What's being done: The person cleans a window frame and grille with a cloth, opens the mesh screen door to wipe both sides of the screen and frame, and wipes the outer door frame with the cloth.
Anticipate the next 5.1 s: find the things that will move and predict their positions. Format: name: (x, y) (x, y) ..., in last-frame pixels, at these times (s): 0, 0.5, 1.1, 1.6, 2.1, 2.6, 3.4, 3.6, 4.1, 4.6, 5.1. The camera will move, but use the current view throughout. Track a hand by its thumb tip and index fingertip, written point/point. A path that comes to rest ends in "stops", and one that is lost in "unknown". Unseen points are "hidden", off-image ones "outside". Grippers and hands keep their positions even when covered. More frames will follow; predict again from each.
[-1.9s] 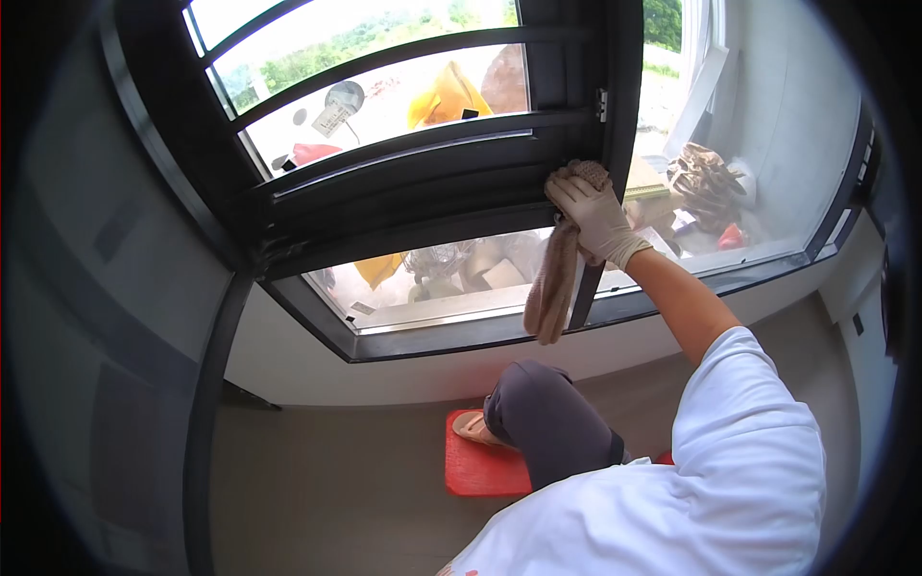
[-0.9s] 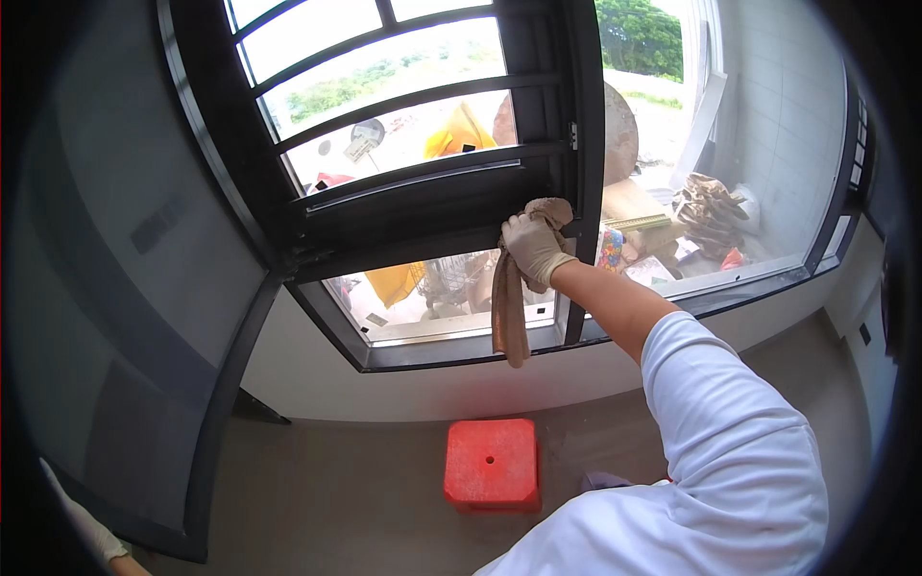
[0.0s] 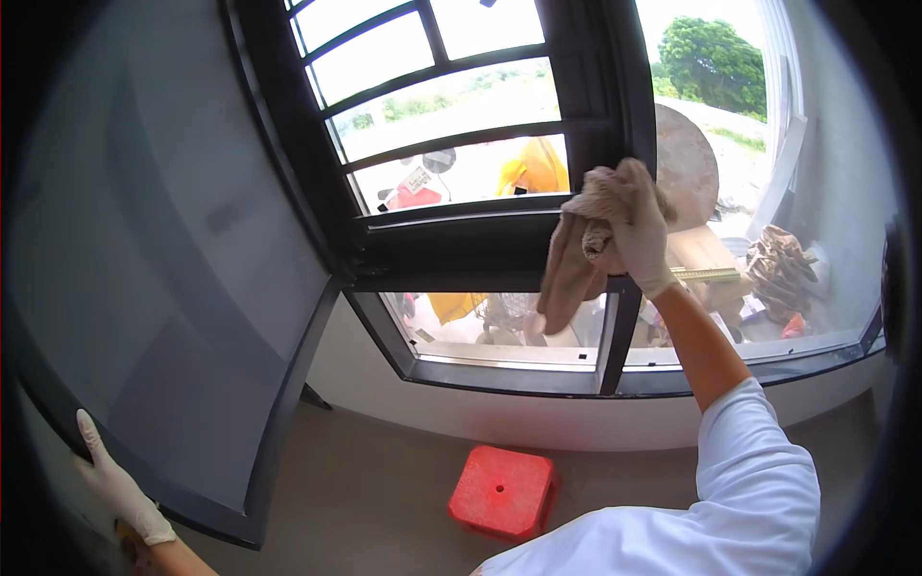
beige cleaning cloth: (583, 238) (495, 243) (696, 379) (749, 403) (759, 381) (697, 175) (473, 259) (520, 277) (498, 263) (369, 276) (432, 291)
black-framed mesh screen door: (158, 230) (127, 201) (371, 72) (419, 31) (417, 23) (447, 112) stops
left hand: (79, 415)/(74, 421) (91, 435)/(82, 434) (628, 215)/(597, 124) (669, 140)/(611, 103) (657, 137)/(598, 99) (647, 299)/(629, 256) (508, 270)/(476, 251) (577, 251)/(536, 230) (494, 250)/(463, 249) (361, 274)/(352, 265) (404, 253)/(407, 252)
right hand: (616, 201)/(626, 170) (502, 222)/(491, 210) (678, 346)/(663, 343) (755, 363)/(746, 355) (775, 335)/(760, 333) (727, 97)/(709, 70) (485, 261)/(461, 243) (564, 254)/(556, 253) (602, 99)/(614, 70) (604, 108)/(617, 76) (611, 106)/(617, 79)

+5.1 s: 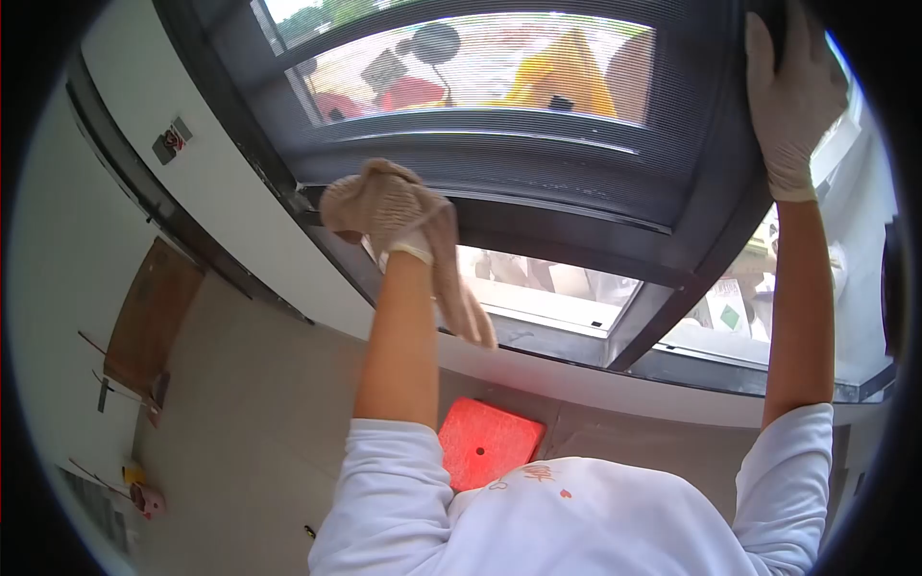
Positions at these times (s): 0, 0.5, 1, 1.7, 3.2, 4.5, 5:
beige cleaning cloth: (411, 230) (562, 391) (689, 182) (683, 323) (266, 140) (351, 265) (258, 446)
left hand: (372, 177)/(377, 174) (527, 369)/(519, 360) (735, 163)/(703, 134) (678, 222)/(653, 198) (216, 84)/(187, 84) (332, 218)/(308, 189) (201, 442)/(181, 408)

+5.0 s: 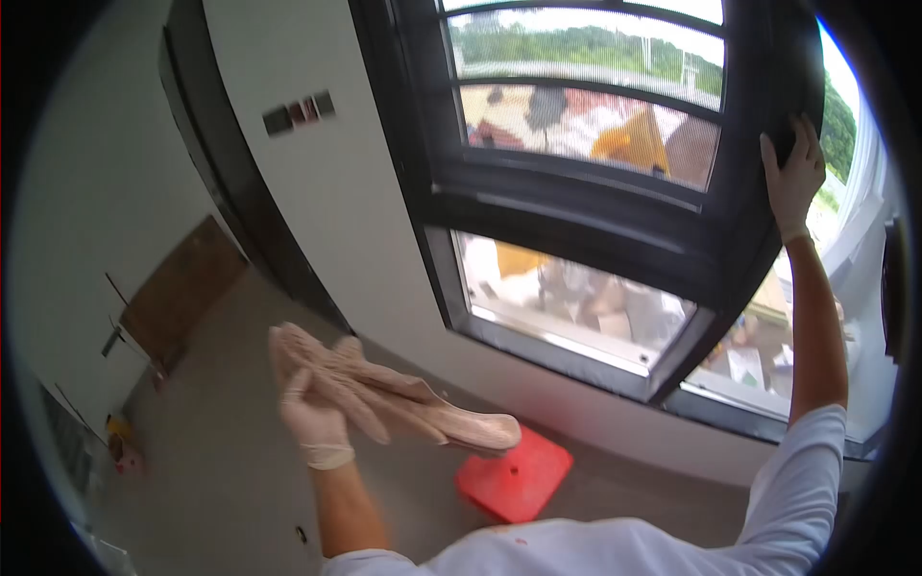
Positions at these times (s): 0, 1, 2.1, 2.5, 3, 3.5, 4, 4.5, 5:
beige cleaning cloth: (367, 392) (254, 478) (251, 149) outside outside outside outside outside outside
left hand: (305, 374)/(284, 339) (198, 483)/(187, 443) (227, 126)/(234, 134) outside unknown
right hand: (769, 133)/(794, 115) (762, 138)/(788, 115) (797, 183)/(828, 182) (782, 210)/(827, 197) unknown

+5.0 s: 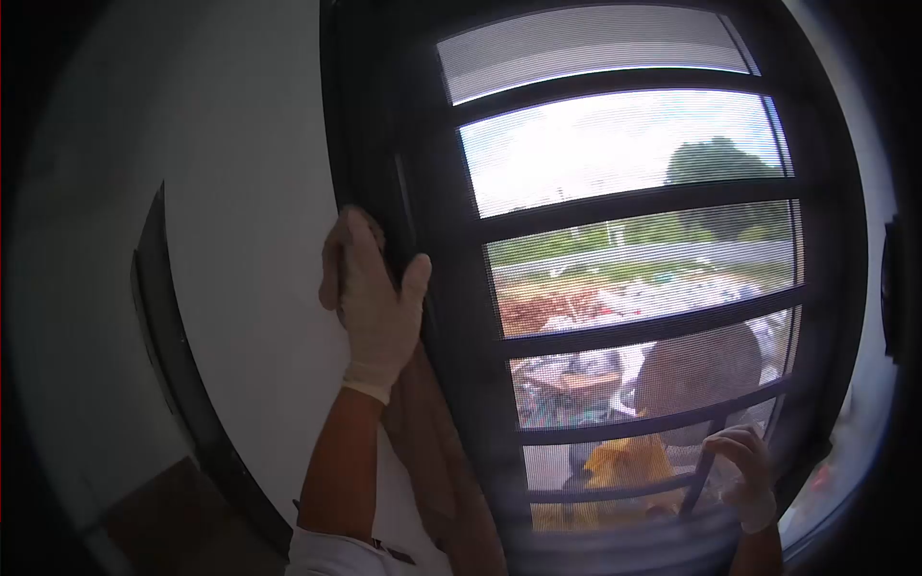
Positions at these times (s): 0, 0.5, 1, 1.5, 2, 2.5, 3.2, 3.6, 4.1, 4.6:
beige cleaning cloth: (418, 410) (450, 513) (568, 541) (743, 505) (735, 439) (745, 437) (743, 435) (746, 435) stops
left hand: (428, 259)/(353, 218) (435, 462)/(410, 435) (565, 505)/(584, 468) (420, 75)/(396, 57) (381, 2)/outside outside outside outside outside outside
right hand: (716, 486)/(712, 445) (529, 558)/(528, 534) (600, 517)/(594, 503) (785, 411)/(787, 361) (751, 370)/(743, 333) (745, 381)/(748, 339) (743, 386)/(749, 338) stops

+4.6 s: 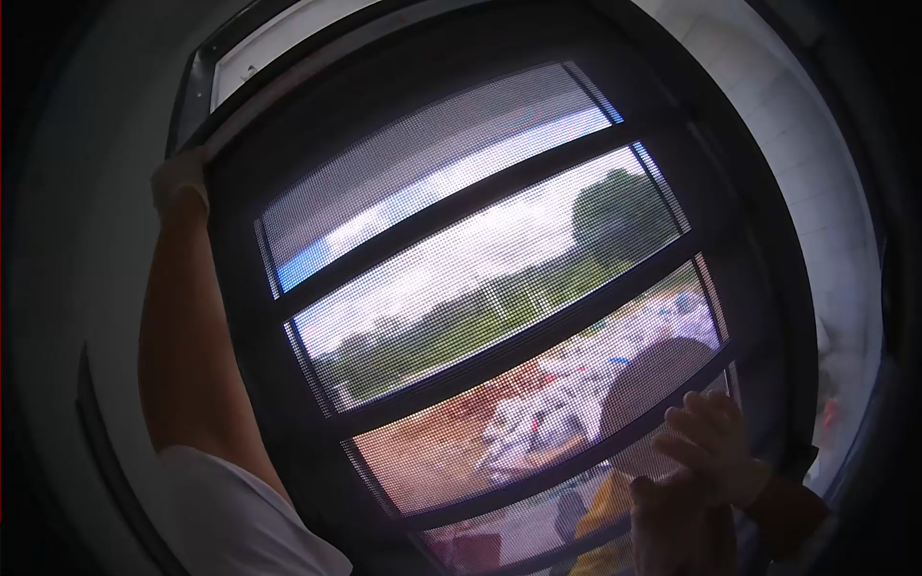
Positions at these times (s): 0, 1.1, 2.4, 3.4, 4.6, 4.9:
beige cleaning cloth: (681, 526) (685, 527) (679, 525) (685, 534) (684, 568) (679, 563)
strip of protective tape: (339, 52) (349, 44) (342, 49) (350, 30) outside (439, 10)
left hand: (199, 151)/(191, 160) (194, 151)/(189, 164) (193, 153)/(194, 160) (193, 150)/(199, 152) (348, 121)/(359, 167) (534, 145)/(544, 178)

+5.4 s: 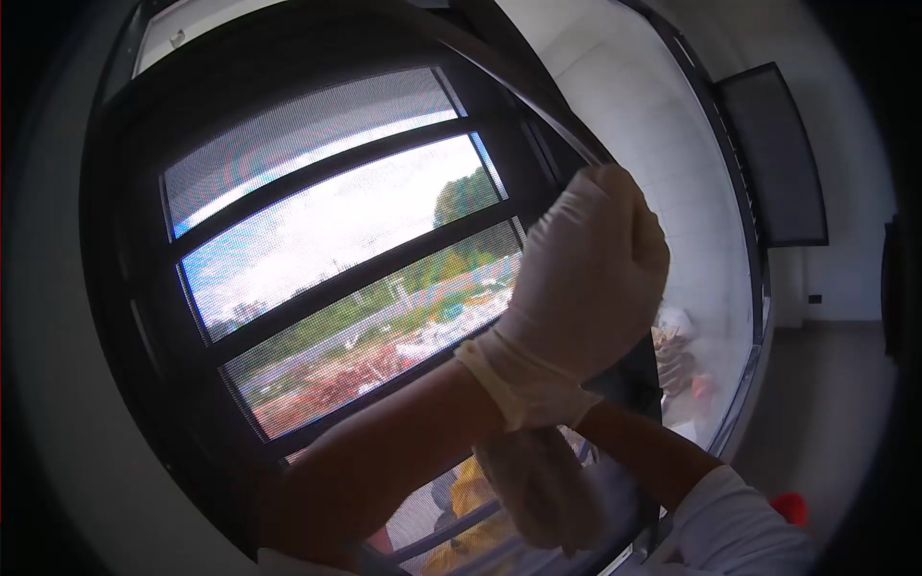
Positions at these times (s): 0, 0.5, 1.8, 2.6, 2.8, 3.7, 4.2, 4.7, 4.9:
beige cleaning cloth: (539, 487) (541, 470) (691, 540) (727, 551) (729, 556) outside outside (677, 554) (678, 544)
strip of protective tape: (504, 75) (587, 166) (712, 564) (679, 575) outside hidden hidden hidden outside
left hand: (643, 225)/(631, 227) (657, 323)/(652, 315) (698, 500)/(699, 494) (658, 524)/(663, 465) (644, 549)/(650, 490) outside/(347, 494) (263, 553)/(238, 462) (361, 460)/(310, 404) (420, 461)/(369, 408)
right hand: (504, 404)/(484, 361) (510, 391)/(496, 346) (701, 525)/(687, 506) (745, 530)/(755, 505) (750, 532)/(759, 509) (703, 553)/(703, 535) (651, 563)/(641, 538) (682, 526)/(677, 511) (696, 512)/(689, 495)

